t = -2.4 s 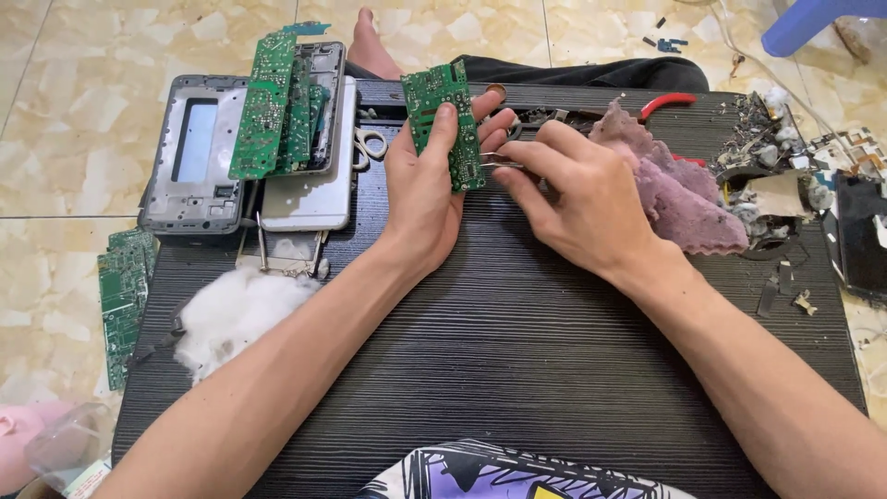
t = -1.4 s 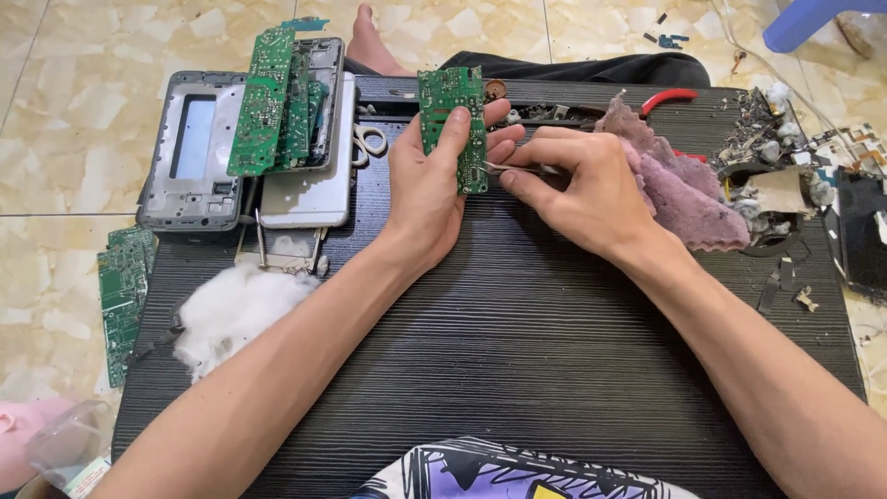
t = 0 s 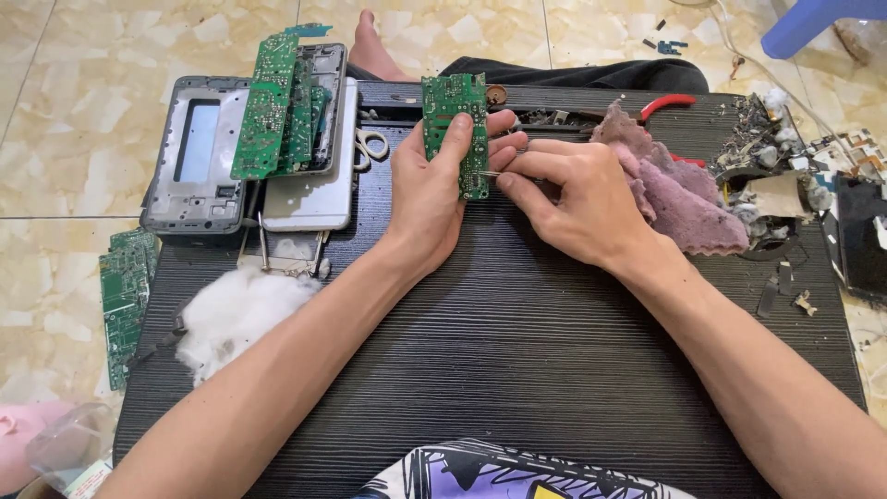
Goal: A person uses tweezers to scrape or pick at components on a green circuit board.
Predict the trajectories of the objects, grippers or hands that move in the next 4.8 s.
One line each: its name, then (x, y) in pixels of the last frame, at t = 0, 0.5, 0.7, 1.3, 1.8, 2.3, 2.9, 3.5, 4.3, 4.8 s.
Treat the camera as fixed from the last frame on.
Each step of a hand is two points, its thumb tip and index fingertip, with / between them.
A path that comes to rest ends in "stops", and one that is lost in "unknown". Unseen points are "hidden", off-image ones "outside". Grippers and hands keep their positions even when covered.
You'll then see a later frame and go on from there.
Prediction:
small green circuit board: (456, 133) (456, 133) (456, 132) (465, 136) (478, 148) (476, 145) (485, 153) stops
left hand: (467, 118)/(485, 109) (465, 118)/(484, 107) (464, 117)/(486, 108) (465, 126)/(483, 94) (470, 150)/(493, 97) (473, 135)/(468, 76) (485, 146)/(490, 86) (479, 136)/(480, 84) stops
right hand: (506, 183)/(500, 173) (505, 181)/(501, 175) (509, 182)/(506, 175) (513, 188)/(531, 162) (521, 181)/(507, 167) (512, 176)/(502, 169) (511, 203)/(506, 190) (515, 189)/(509, 182) (503, 192)/(513, 190) (503, 189)/(510, 186)

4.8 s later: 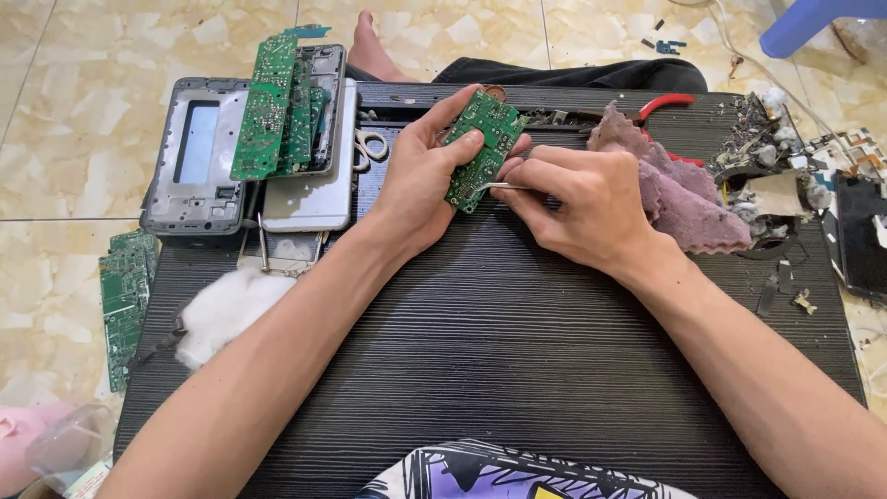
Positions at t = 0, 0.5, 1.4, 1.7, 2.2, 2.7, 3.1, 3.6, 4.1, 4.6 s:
curved metal tweezers: (523, 187) (520, 194) (522, 183) (519, 188) (501, 197) (516, 198) (502, 197) stops
left hand: (478, 137)/(479, 85) (486, 139)/(489, 87) (474, 130)/(478, 82) (478, 129)/(481, 82) (488, 149)/(492, 98) (488, 122)/(462, 110) (484, 101)/(475, 91) (492, 108)/(465, 102) (490, 104)/(460, 100) (488, 104)/(457, 105)

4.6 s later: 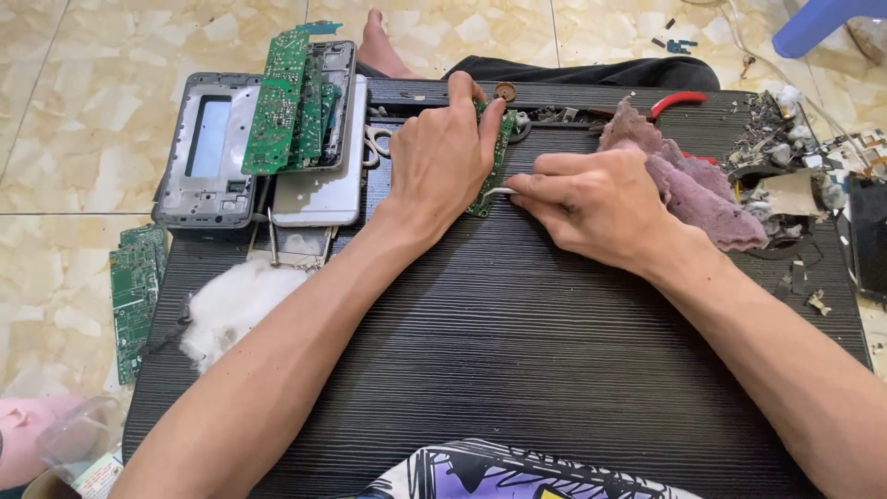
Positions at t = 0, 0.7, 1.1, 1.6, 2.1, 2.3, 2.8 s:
curved metal tweezers: (514, 191) (519, 199) (523, 190) (533, 188) (552, 134) (543, 116) (523, 125)
left hand: (497, 100)/(466, 101) (495, 96)/(464, 98) (495, 95)/(463, 97) (496, 95)/(466, 101) (483, 88)/(463, 88) (503, 96)/(491, 72) (502, 113)/(504, 118)
right hand: (522, 193)/(510, 187) (515, 205)/(512, 199) (521, 184)/(523, 184) (517, 196)/(530, 194) (537, 150)/(549, 151) (546, 140)/(534, 109) (535, 147)/(501, 95)

